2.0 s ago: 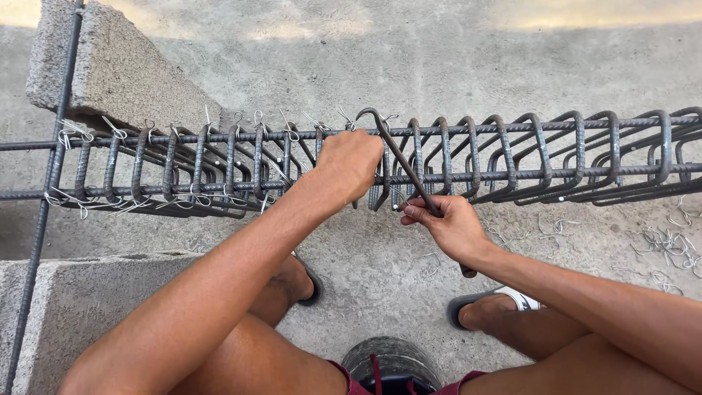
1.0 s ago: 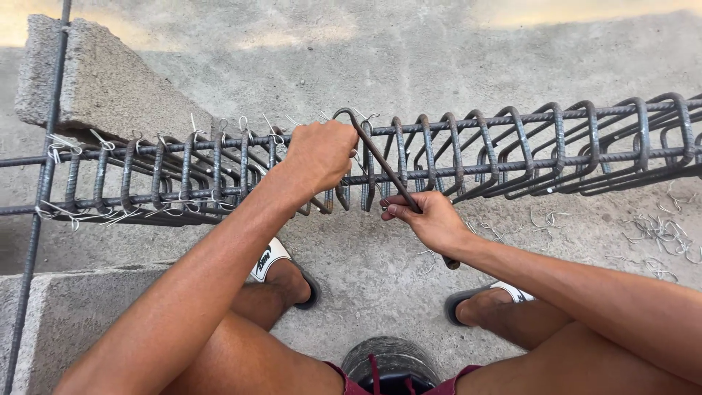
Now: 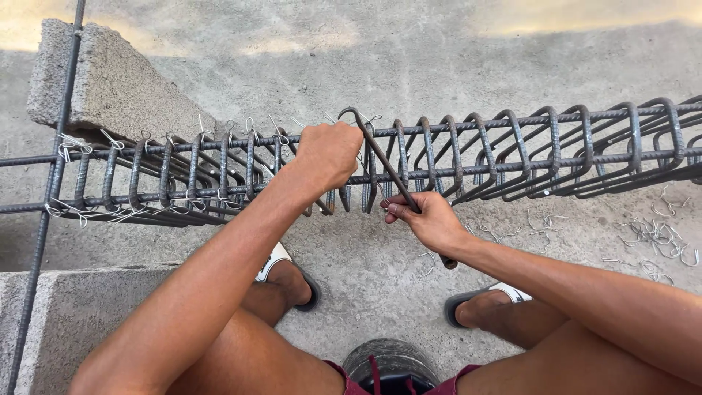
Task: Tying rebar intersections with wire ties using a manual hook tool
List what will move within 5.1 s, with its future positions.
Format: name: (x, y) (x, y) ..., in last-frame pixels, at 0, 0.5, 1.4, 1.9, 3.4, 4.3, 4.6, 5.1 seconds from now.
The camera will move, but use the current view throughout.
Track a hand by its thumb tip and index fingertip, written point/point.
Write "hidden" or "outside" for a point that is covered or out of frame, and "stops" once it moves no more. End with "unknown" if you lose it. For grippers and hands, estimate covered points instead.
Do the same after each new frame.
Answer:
steel rebar tying hook with T-handle: (397, 181) (396, 177) (398, 162) (394, 161) (384, 142) (426, 153) (571, 162) (473, 251)
left hand: (340, 153)/(343, 158) (338, 155)/(349, 144) (340, 171)/(347, 165) (368, 167)/(345, 171) (391, 214)/(363, 201) (395, 186)/(368, 188) (370, 183)/(361, 194) (368, 179)/(360, 185)
right hand: (390, 209)/(383, 207) (392, 210)/(387, 209) (394, 203)/(390, 206) (396, 202)/(390, 202) (380, 181)/(384, 174) (431, 176)/(429, 183) (588, 169)/(567, 196) (479, 265)/(482, 257)

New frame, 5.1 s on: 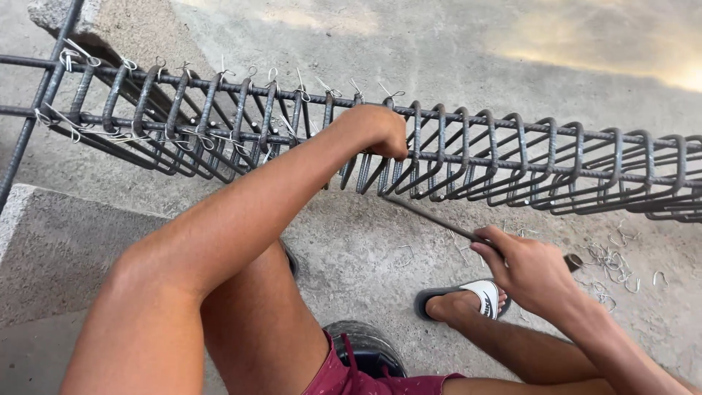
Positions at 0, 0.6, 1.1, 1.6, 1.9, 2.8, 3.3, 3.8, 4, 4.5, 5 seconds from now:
steel rebar tying hook with T-handle: (474, 236) (476, 203) (462, 210) (458, 227) (447, 227) (440, 234) (444, 236) (489, 255) (448, 248) (413, 236) (412, 233)
thin silver wire tie: hidden hidden hidden (389, 158) (389, 154) (392, 144) (397, 145) (376, 140) (374, 145) (376, 140) (378, 140)
left hand: (386, 154)/(375, 159) (392, 155)/(378, 161) (398, 158)/(374, 154) (395, 154)/(373, 153) (398, 152)/(378, 154) (398, 143)/(386, 149) (396, 143)/(384, 151) (375, 128)/(367, 138) (383, 136)/(359, 145) (385, 131)/(371, 134) (393, 135)/(373, 134)
right hand: (479, 248)/(480, 243) (489, 216)/(483, 188) (484, 230)/(486, 203) (443, 297)/(482, 221) (462, 306)/(472, 234) (455, 327)/(460, 248) (450, 340)/(456, 255) (504, 337)/(506, 278) (455, 315)/(470, 264) (411, 306)/(429, 257) (414, 300)/(429, 256)

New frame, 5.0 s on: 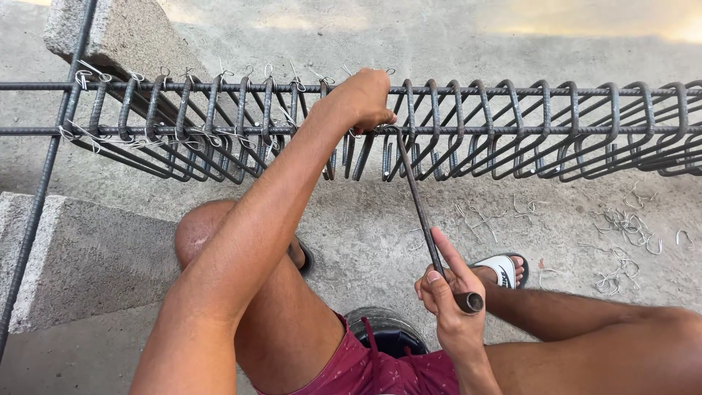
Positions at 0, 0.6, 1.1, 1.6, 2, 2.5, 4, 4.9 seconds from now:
steel rebar tying hook with T-handle: (420, 212) (429, 208) (425, 206) (423, 207) (413, 208) (401, 208) (421, 206) (422, 200)
right hand: (428, 275)/(438, 232) (497, 264)/(450, 231) (472, 266)/(464, 223) (464, 277)/(448, 248) (449, 275)/(438, 249) (425, 276)/(420, 240) (437, 294)/(442, 238) (449, 281)/(442, 235)

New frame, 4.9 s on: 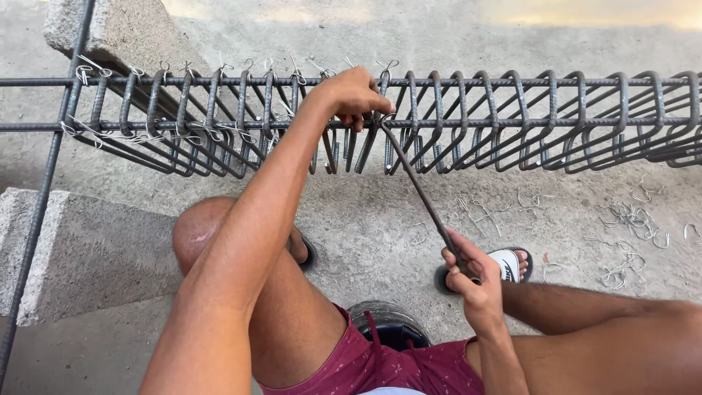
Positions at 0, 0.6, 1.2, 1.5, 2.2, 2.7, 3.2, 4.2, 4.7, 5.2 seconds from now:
steel rebar tying hook with T-handle: (423, 195) (437, 197) (441, 201) (465, 198) (465, 70) (430, 80) (436, 84) (436, 85) (428, 86) (434, 84)
thin silver wire tie: (385, 121) (387, 121) (386, 124) (391, 121) (410, 104) stops
left hand: (388, 114)/(372, 114) (392, 117)/(376, 114) (385, 116)/(374, 115) (397, 115)/(375, 116) (382, 132)/(387, 82) (400, 140)/(411, 98) (403, 152)/(410, 110) (394, 146)/(406, 113) (396, 154)/(410, 114) (398, 158)/(404, 124)
right hand: (451, 277)/(444, 231) (476, 268)/(467, 237) (475, 272)/(468, 232) (484, 257)/(493, 209) (510, 119)/(491, 105) (445, 118)/(445, 110) (449, 122)/(450, 117) (452, 134)/(447, 121) (451, 130)/(443, 115) (457, 124)/(446, 109)

